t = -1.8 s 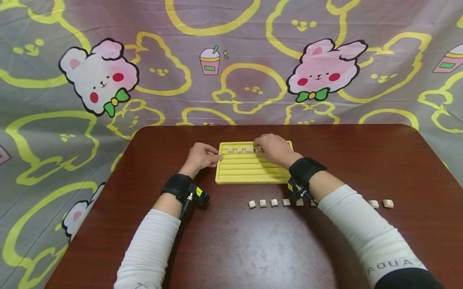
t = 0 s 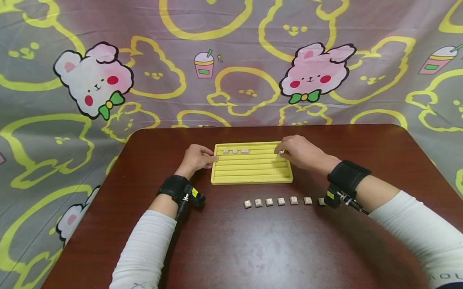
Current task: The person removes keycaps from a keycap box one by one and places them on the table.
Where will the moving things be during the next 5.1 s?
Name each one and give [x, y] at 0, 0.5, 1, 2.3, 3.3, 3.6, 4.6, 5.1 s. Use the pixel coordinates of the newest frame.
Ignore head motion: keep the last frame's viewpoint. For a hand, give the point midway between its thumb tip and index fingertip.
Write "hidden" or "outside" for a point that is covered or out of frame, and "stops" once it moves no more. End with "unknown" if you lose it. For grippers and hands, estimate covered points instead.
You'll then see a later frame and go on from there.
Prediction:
small beige keycap: [281, 152] [301, 163] [328, 172] [379, 189] [395, 199] stops
right hand: [266, 156] [285, 165] [312, 174] [363, 188] [378, 196] stops

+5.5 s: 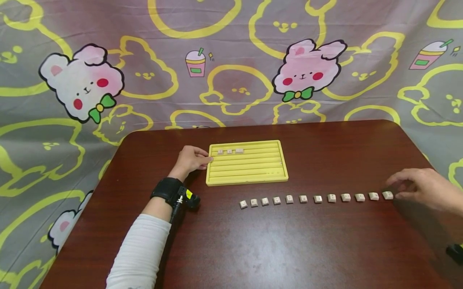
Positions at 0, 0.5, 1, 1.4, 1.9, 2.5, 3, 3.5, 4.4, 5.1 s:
right hand: [374, 189] [343, 173] [289, 166] [265, 161] [241, 153] [229, 150] [226, 150] [228, 153] [229, 152] [236, 153]

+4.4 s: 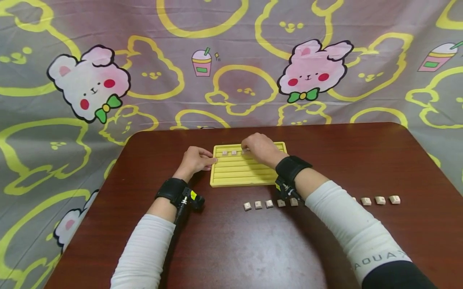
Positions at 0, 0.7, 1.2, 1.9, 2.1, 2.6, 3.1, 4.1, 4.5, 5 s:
wide beige keycap: [245, 152] [253, 151] [266, 154] [298, 161] [305, 162] [328, 163] [345, 168] [392, 181] [407, 188] [413, 193]
right hand: [233, 153] [241, 154] [254, 157] [284, 164] [291, 165] [312, 166] [328, 172] [372, 180] [387, 186] [392, 191]

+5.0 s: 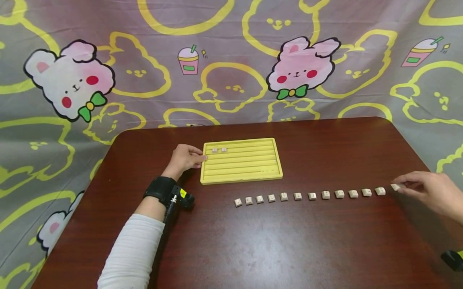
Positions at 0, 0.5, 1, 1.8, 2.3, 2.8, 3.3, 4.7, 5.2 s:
right hand: [377, 184] [378, 188] [376, 190] [376, 188] [377, 188] [384, 179] [321, 165] [221, 152] [215, 150]

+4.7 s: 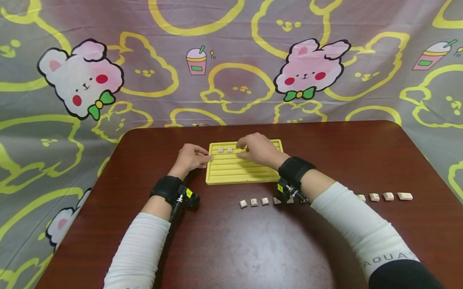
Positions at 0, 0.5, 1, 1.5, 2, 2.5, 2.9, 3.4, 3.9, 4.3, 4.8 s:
small beige keycap: [230, 149] [230, 149] [230, 151] [230, 151] [234, 149] [256, 149] [284, 155] [310, 159] [336, 169] [365, 173] [395, 180]
right hand: [227, 153] [221, 151] [218, 151] [219, 151] [222, 150] [241, 153] [270, 157] [296, 162] [321, 171] [348, 175] [376, 179]

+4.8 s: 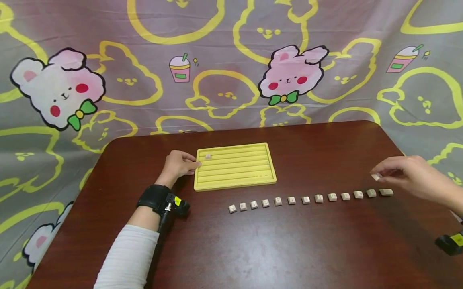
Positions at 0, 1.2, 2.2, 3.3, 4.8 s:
small beige keycap: [376, 177] [400, 192] stops
right hand: [359, 177] [382, 190] [380, 190] [386, 182] [221, 159]

